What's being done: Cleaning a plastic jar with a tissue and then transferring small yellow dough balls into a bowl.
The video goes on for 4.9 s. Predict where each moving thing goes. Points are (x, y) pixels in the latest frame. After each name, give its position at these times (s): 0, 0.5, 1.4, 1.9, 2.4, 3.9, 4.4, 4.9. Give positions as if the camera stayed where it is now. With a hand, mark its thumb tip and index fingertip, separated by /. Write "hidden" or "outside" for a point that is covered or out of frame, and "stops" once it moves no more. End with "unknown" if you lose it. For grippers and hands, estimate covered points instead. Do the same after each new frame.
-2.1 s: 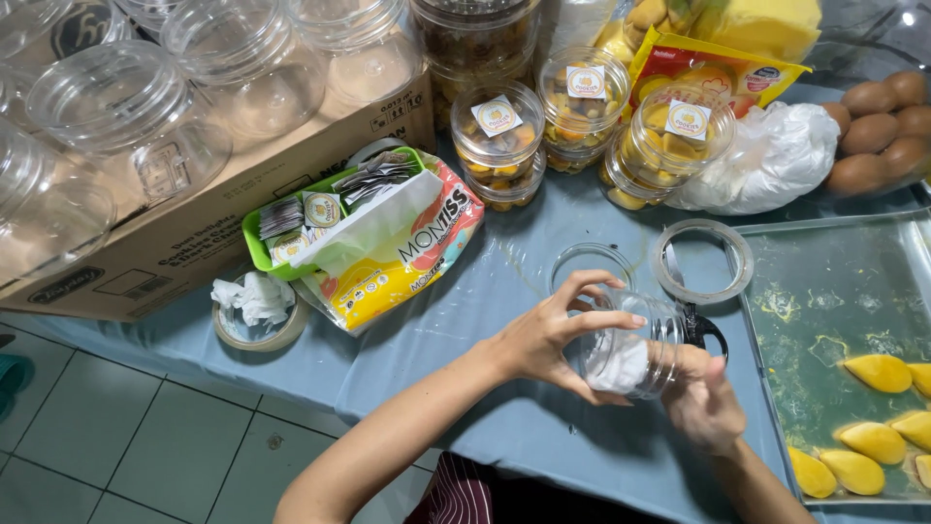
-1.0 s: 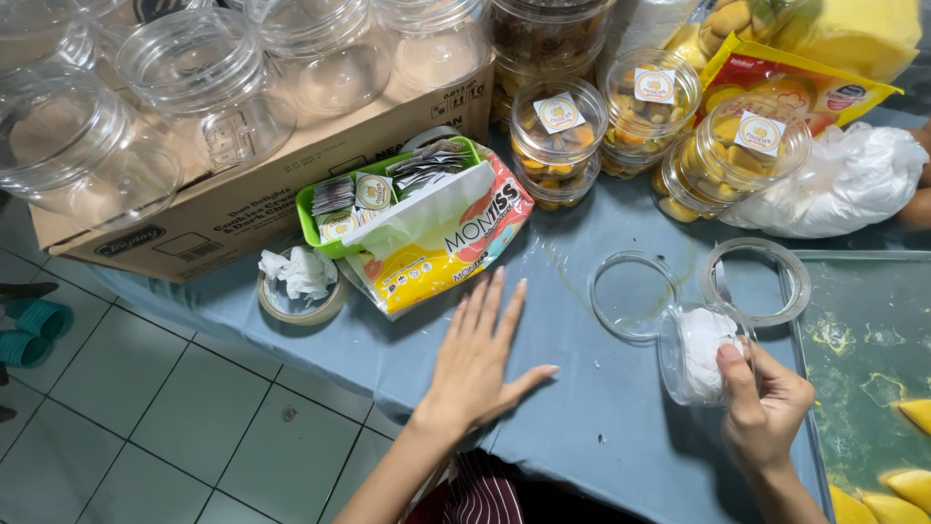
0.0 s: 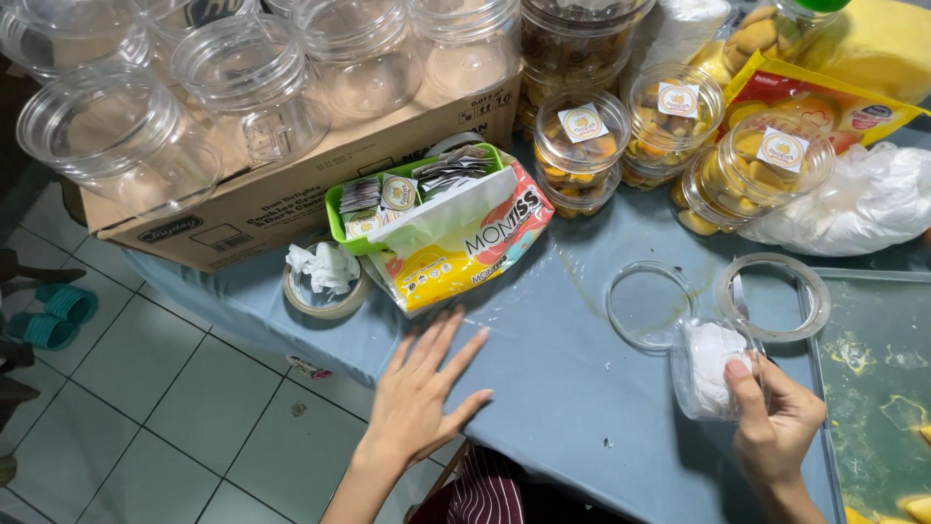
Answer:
clear plastic jar: (713, 368) (706, 365) (704, 338) (703, 337) (700, 338) (700, 345) stops
crumpled white tissue: (716, 364) (709, 361) (725, 317) (711, 327) (708, 330) (703, 336) (678, 363) (683, 359)
left hand: (492, 391)/(486, 326) (504, 444)/(481, 427) (700, 379)/(723, 333) (678, 340)/(723, 340) (689, 352)/(719, 345) (695, 390)/(720, 331) (698, 385)/(722, 332) (698, 396)/(718, 334)
right hand: (737, 366)/(737, 401) (728, 365)/(730, 403) (696, 395)/(688, 341) (778, 397)/(713, 350) (787, 404)/(730, 338) (794, 428)/(719, 341) (773, 401)/(689, 368) (720, 406)/(690, 340)

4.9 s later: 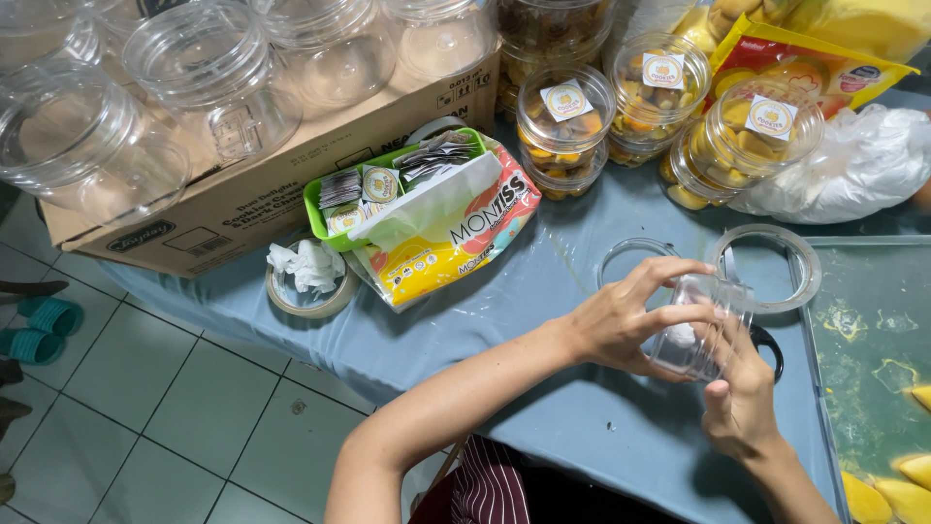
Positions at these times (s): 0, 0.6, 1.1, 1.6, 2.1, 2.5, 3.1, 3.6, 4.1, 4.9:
clear plastic jar: (697, 326) (693, 324) (674, 336) (688, 345) (695, 328) (686, 332) (684, 330) (690, 327) (695, 327) (694, 309)
crumpled white tissue: (679, 339) (697, 351) (762, 339) (650, 345) (680, 361) (666, 353) (661, 338) (657, 344) (681, 325) (680, 326)
left hand: (696, 375)/(714, 312) (698, 385)/(710, 294) (667, 405)/(660, 288) (676, 404)/(684, 299) (693, 384)/(707, 303) (693, 392)/(695, 298) (682, 389)/(691, 282) (689, 386)/(707, 304) (692, 387)/(710, 302) (697, 368)/(696, 268)
right hand: (719, 384)/(686, 319) (721, 368)/(710, 342) (802, 363)/(841, 351) (678, 439)/(661, 360) (754, 393)/(676, 345) (735, 426)/(671, 354) (707, 465)/(666, 367) (712, 407)/(666, 353) (715, 385)/(679, 346) (757, 408)/(677, 350)

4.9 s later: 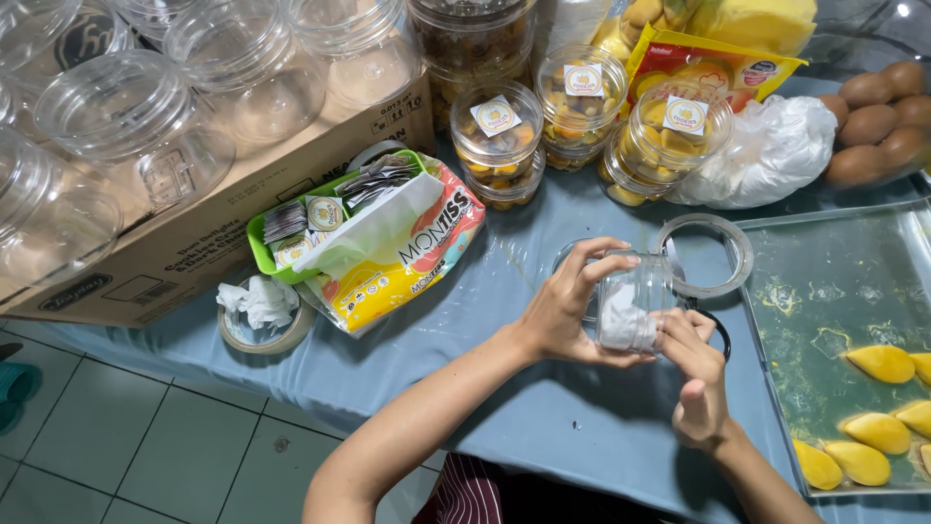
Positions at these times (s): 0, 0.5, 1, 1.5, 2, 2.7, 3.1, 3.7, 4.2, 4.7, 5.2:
clear plastic jar: (634, 301) (640, 312) (617, 307) (625, 325) (638, 335) (637, 307) (635, 298) (632, 287) (630, 309) (638, 308) (637, 324)
crumpled white tissue: (626, 319) (623, 332) (729, 320) (727, 341) (636, 314) (644, 319) (730, 293) (614, 308) (683, 290) (648, 318) (610, 326)
left hand: (645, 358)/(630, 263) (646, 372)/(637, 275) (604, 363)/(602, 254) (612, 387)/(610, 279) (627, 395)/(615, 321) (661, 362)/(608, 295) (648, 351)/(619, 301) (621, 322)/(603, 283) (646, 366)/(642, 293) (635, 348)/(585, 310) (612, 358)/(609, 270)
right hand: (697, 389)/(628, 342) (678, 378)/(627, 341) (765, 325)/(738, 299) (735, 379)/(751, 353) (623, 419)/(632, 347) (668, 338)/(648, 309) (743, 306)/(755, 295) (622, 350)/(607, 336) (708, 320)/(682, 286) (681, 360)/(671, 307) (638, 376)/(616, 354)

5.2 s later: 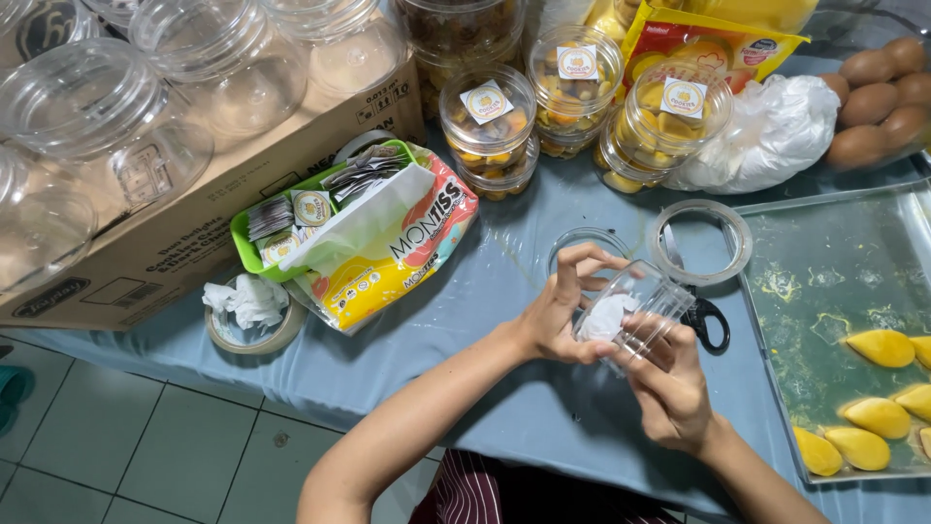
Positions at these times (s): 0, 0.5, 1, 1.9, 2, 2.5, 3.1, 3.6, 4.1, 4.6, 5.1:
crumpled white tissue: (607, 317) (625, 325) (652, 282) (620, 312) (609, 331) (627, 300) (650, 327) (667, 309) (614, 312) (632, 345) (626, 310)
left hand: (609, 352)/(605, 262) (626, 363)/(625, 281) (628, 364)/(636, 280) (630, 358)/(626, 273) (631, 356)/(625, 269) (631, 356)/(642, 275) (642, 368)/(652, 285) (615, 341)/(630, 259) (623, 354)/(635, 275) (612, 354)/(630, 266) (612, 356)/(646, 272)
right hand: (636, 368)/(613, 346) (650, 359)/(634, 350) (622, 383)/(637, 308) (623, 364)/(624, 320) (628, 358)/(618, 340) (613, 374)/(625, 309) (701, 328)/(648, 299) (672, 332)/(685, 336) (625, 343)/(607, 315) (648, 351)/(626, 323) (672, 338)/(635, 319)

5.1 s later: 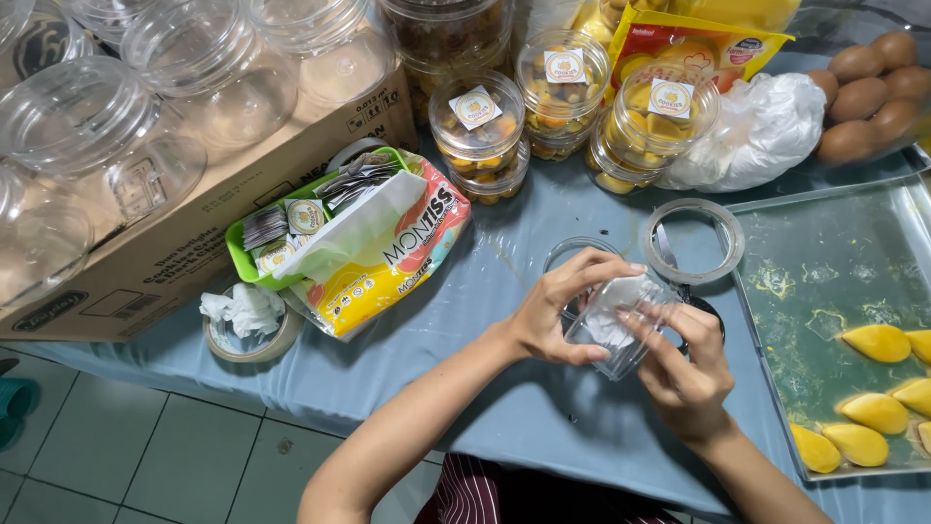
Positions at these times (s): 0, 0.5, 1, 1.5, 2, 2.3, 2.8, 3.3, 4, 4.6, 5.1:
clear plastic jar: (623, 320) (611, 310) (614, 305) (620, 311) (638, 304) (637, 298) (632, 296) (638, 301) (629, 308) (639, 320) (645, 341)
crumpled white tissue: (618, 310) (573, 327) (600, 338) (627, 303) (632, 323) (650, 308) (657, 309) (645, 311) (651, 303) (643, 316) (645, 328)
left hand: (604, 356)/(636, 271) (598, 341)/(626, 263) (609, 340)/(621, 260) (624, 358)/(630, 271) (631, 343)/(645, 287) (649, 354)/(664, 301) (646, 343)/(654, 286) (643, 337)/(641, 275) (639, 361)/(636, 259) (630, 380)/(631, 257) (637, 388)/(655, 296)
right hand: (664, 336)/(627, 318) (629, 361)/(593, 333) (611, 365)/(608, 344) (606, 385)/(621, 309) (681, 336)/(646, 331) (643, 332)/(641, 298) (657, 332)/(650, 296) (656, 342)/(642, 305) (684, 358)/(638, 303) (676, 355)/(642, 327) (643, 337)/(649, 324)

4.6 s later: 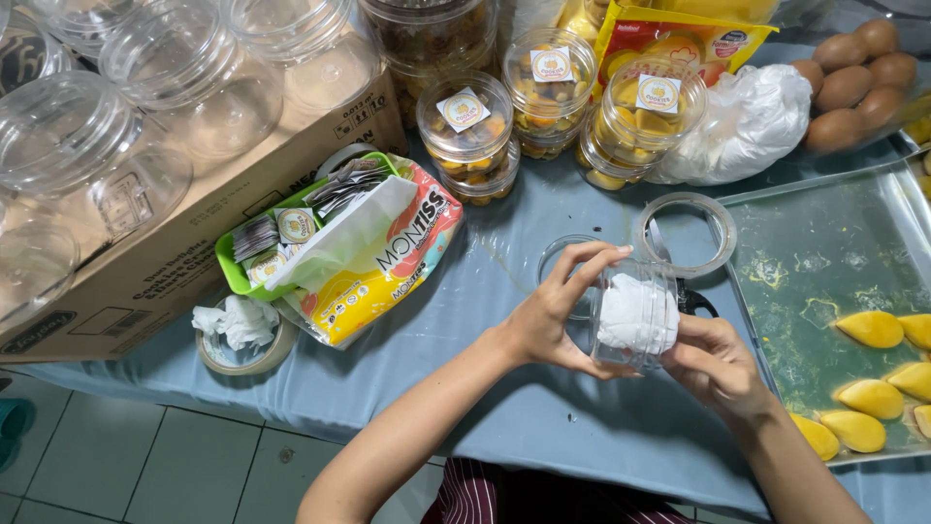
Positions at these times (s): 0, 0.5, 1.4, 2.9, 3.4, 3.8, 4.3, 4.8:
clear plastic jar: (634, 316) (641, 337) (624, 323) (578, 263) (572, 278) (564, 282) (610, 300) (659, 374)
crumpled white tissue: (637, 314) (641, 327) (607, 335) (670, 281) (642, 275) (585, 176) stops
left hand: (628, 377)/(624, 254) (635, 384)/(649, 293) (626, 384)/(630, 257) (580, 296)/(562, 208) (506, 260)/(604, 233) (498, 251)/(598, 229) (576, 369)/(604, 252) (617, 416)/(677, 330)
right hand: (673, 350)/(638, 323) (639, 333)/(645, 319) (679, 360)/(629, 365) (682, 293)/(698, 268) (639, 293)/(662, 260) (597, 332)/(599, 326) (654, 316)/(650, 306) (859, 366)/(857, 319)

